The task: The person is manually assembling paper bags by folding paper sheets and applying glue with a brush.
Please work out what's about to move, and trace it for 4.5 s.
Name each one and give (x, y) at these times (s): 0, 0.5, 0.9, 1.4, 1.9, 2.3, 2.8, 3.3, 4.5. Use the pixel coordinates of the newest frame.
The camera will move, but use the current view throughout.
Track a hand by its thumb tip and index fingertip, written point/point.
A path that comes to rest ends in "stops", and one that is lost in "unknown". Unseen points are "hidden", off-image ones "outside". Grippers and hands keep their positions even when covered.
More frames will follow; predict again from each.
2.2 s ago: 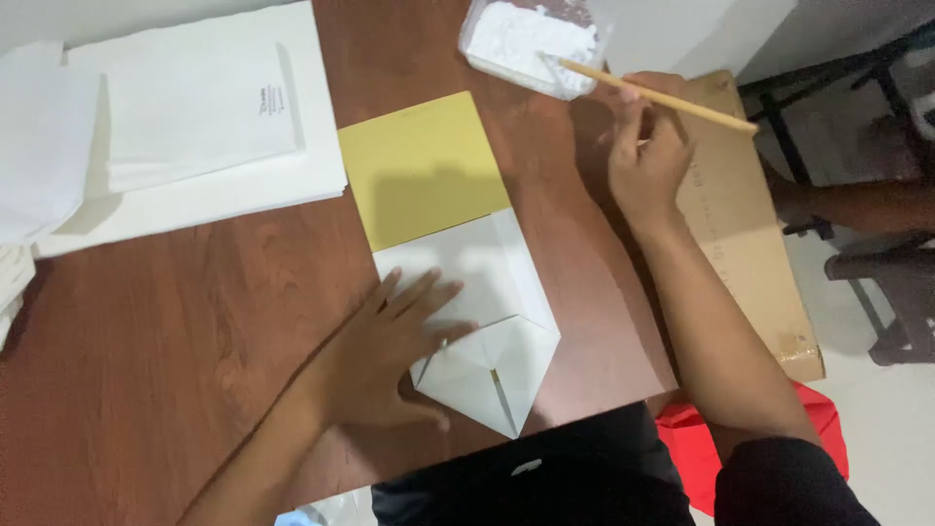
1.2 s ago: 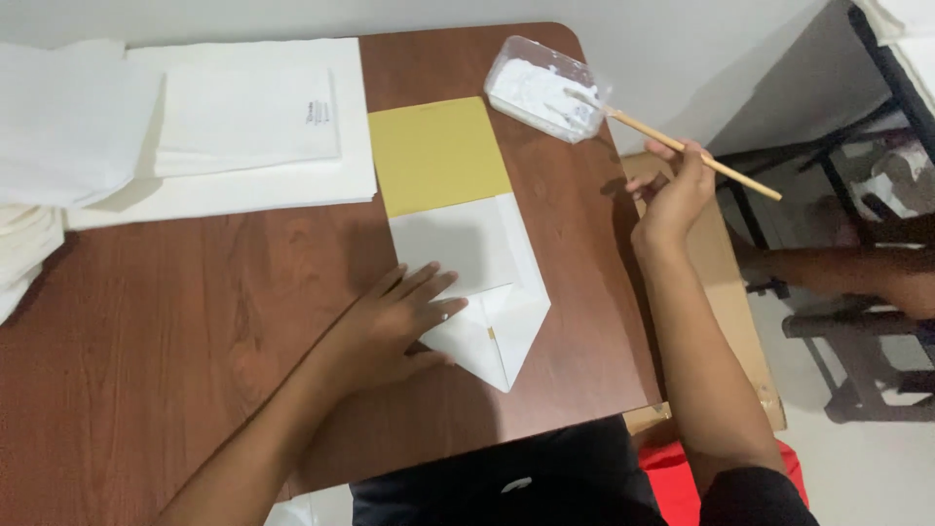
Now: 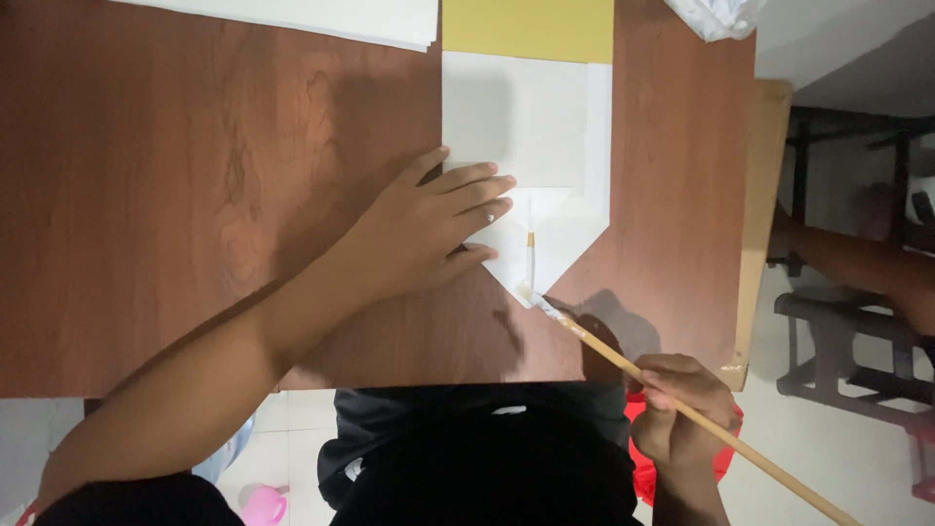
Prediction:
wooden glue brush: (665, 394) (674, 400) (673, 401) (678, 402) (669, 404) (675, 407) (684, 414) (679, 411) (653, 402)
left hand: (493, 252)/(502, 206) (488, 237)/(506, 206) (487, 237)/(507, 204) (487, 238)/(507, 206) (486, 239)/(506, 206) (487, 236)/(509, 205) (489, 238)/(507, 207) (489, 238)/(506, 208) (485, 222)/(509, 209)
right hand: (656, 393)/(645, 369) (654, 388)/(649, 370) (644, 379)/(638, 365) (655, 386)/(647, 375) (668, 392)/(644, 384) (659, 385)/(637, 378) (666, 391)/(645, 384) (682, 403)/(643, 411) (640, 393)/(634, 377)

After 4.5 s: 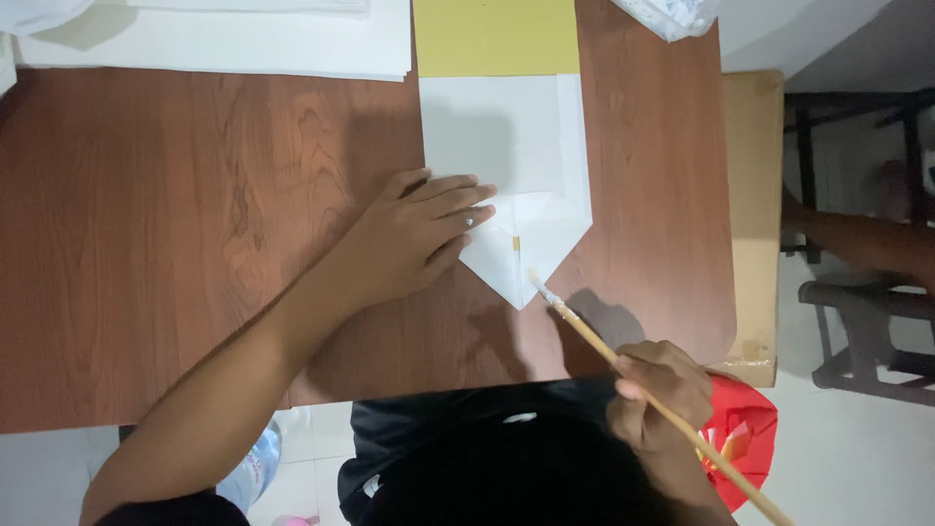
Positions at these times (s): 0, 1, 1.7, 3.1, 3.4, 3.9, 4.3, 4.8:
wooden glue brush: (643, 390) (670, 377) (655, 402) (739, 339) (640, 388) outside (827, 18) (805, 6)
left hand: (465, 230)/(487, 217) (468, 238)/(486, 214) (468, 239)/(486, 215) (468, 246)/(484, 220) (466, 239)/(484, 213) (477, 251)/(490, 214) (494, 271)/(508, 234) (494, 279)/(504, 233)
right hand: (628, 381)/(624, 368) (662, 376)/(650, 364) (632, 376)/(622, 369) (711, 297)/(684, 311) (625, 374)/(613, 371) (850, 37)/(811, 77) outside/(771, 13) outside/(752, 14)

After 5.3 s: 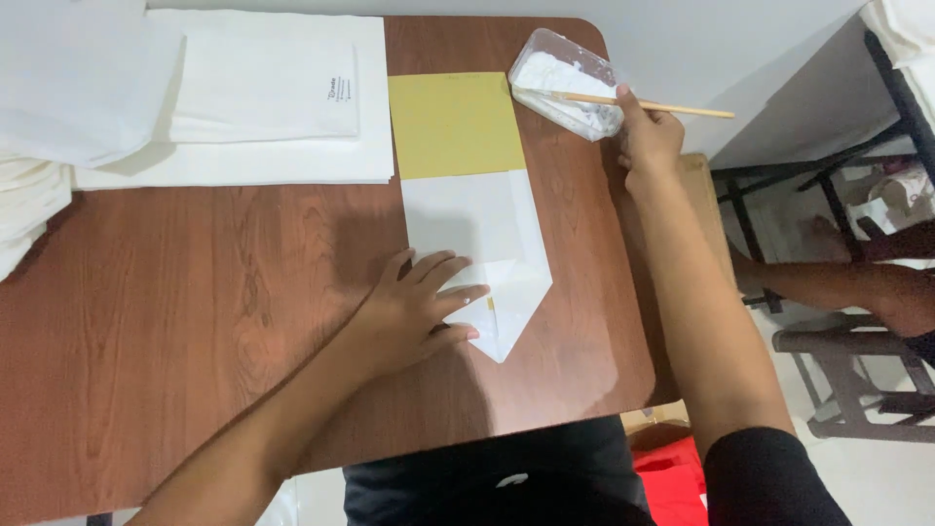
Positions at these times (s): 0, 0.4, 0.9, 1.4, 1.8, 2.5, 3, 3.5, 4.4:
left hand: (474, 330)/(479, 291) (470, 333)/(478, 290) (473, 331)/(481, 295) (472, 331)/(480, 295) (460, 312)/(475, 295) (460, 307)/(473, 294) (459, 308)/(475, 294) (461, 310)/(477, 294) (486, 323)/(482, 283)
right hand: (622, 85)/(636, 116) (642, 111)/(634, 150) (512, 367)/(511, 364) (507, 359)/(504, 362) (505, 359)/(512, 339) (505, 363)/(507, 354) (508, 345)/(517, 348) (506, 327)/(509, 332) (495, 291)/(493, 294)

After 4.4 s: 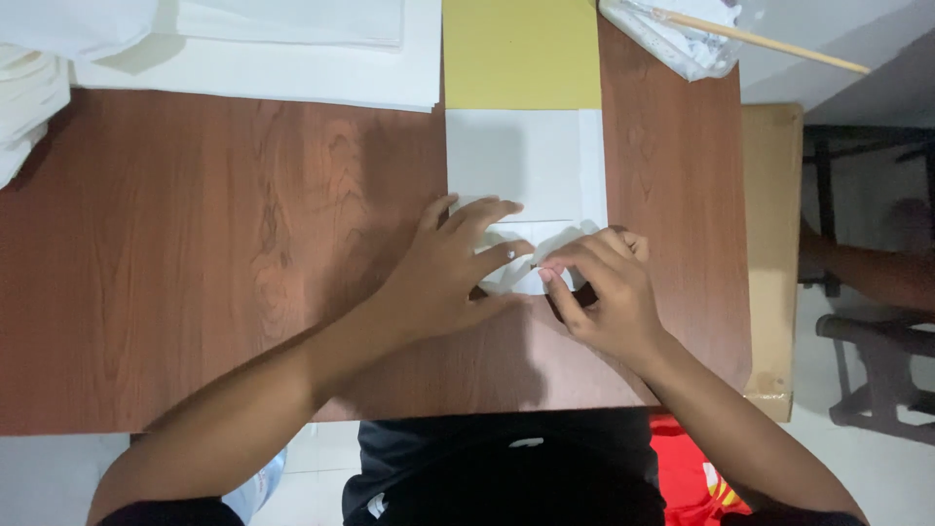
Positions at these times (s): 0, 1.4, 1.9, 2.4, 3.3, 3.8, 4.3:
left hand: (528, 300)/(529, 252) (510, 259)/(503, 257) (510, 255)/(510, 246) (512, 263)/(521, 257) (515, 277)/(521, 257) (507, 288)/(526, 255) (505, 314)/(525, 257)
right hand: (543, 265)/(541, 268) (550, 260)/(556, 260) (550, 256)/(563, 259) (552, 251)/(572, 243) (544, 274)/(566, 220) (557, 296)/(567, 217) (552, 286)/(563, 214)

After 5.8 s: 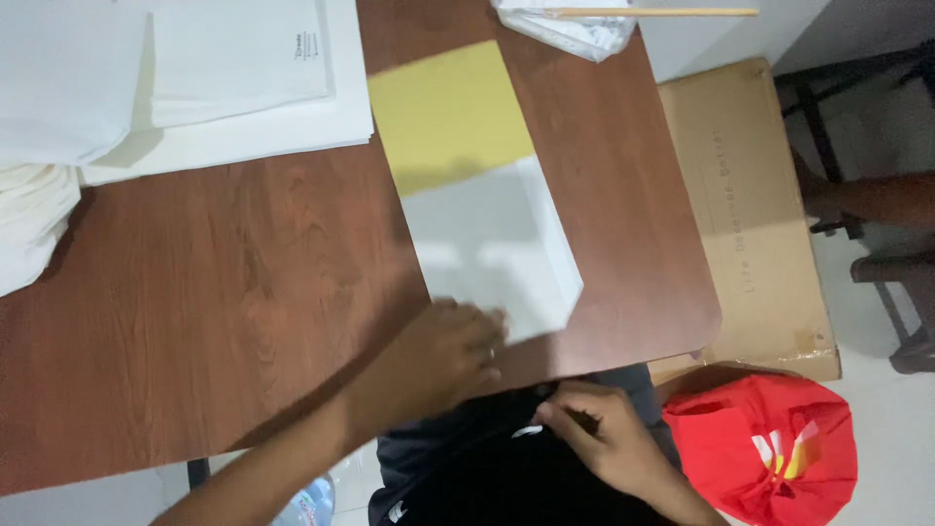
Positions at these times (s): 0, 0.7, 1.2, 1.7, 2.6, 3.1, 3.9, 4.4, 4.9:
white paper bag: (494, 256) (540, 337) (535, 410) (527, 385) (637, 241) (467, 242) (43, 103) outside outside
yellow cardboard template: (462, 158) (502, 248) (401, 368) (326, 416) (449, 327) (332, 282) stops
small bunch of white paper bags: (66, 80) (66, 80) (66, 80) (66, 80) (66, 80) (66, 80) (66, 80) (61, 93) outside
left hand: (503, 367)/(501, 346) (429, 355)/(424, 339) (306, 419)/(305, 365) (167, 505)/(155, 405) (540, 437)/(499, 350) (437, 371)/(407, 412) (23, 158)/(43, 200) outside outside
right hand: (540, 407)/(557, 434) (565, 405)/(602, 455) (578, 427)/(593, 444) (600, 425)/(604, 435) (599, 376)/(614, 351) (542, 341)/(538, 361) (573, 268)/(560, 272) (576, 269)/(566, 275) (577, 276)/(567, 283)

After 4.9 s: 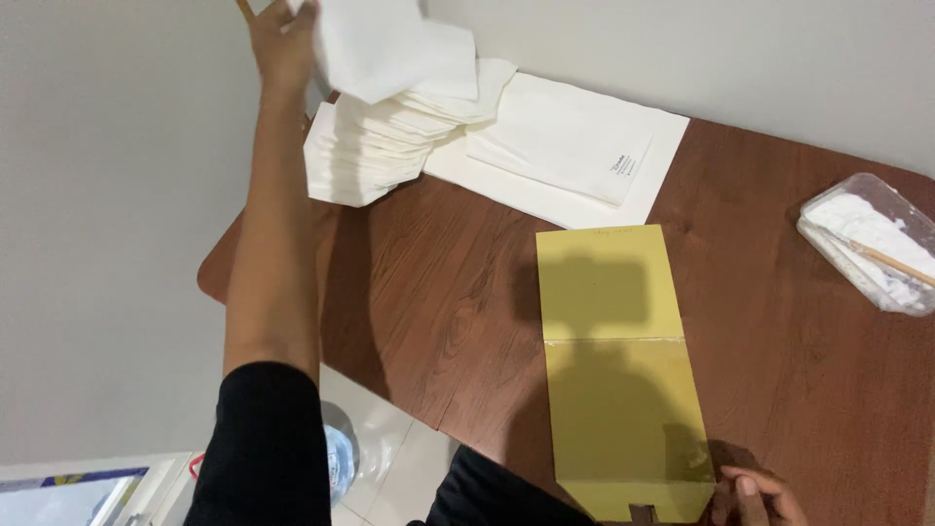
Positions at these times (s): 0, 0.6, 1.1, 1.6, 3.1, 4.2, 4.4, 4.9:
white paper bag: (371, 41) (394, 32) (382, 33) (412, 53) (469, 57) (445, 70) stops
yellow cardboard template: (617, 358) (617, 358) (617, 358) (617, 358) (617, 358) (617, 358) (617, 358) (596, 340)
small bunch of white paper bags: (438, 61) (435, 41) (424, 50) (425, 72) (472, 84) (454, 97) stops
left hand: (310, 2)/(287, 36) (341, 15)/(310, 9) (374, 30)/(372, 47) (371, 45)/(362, 38) (427, 40)/(445, 43) (510, 181)/(539, 141) (560, 203)/(582, 154) (564, 187)/(582, 153)
right hand: (740, 478)/(721, 476) (737, 488)/(724, 481) (741, 499)/(721, 493) unknown

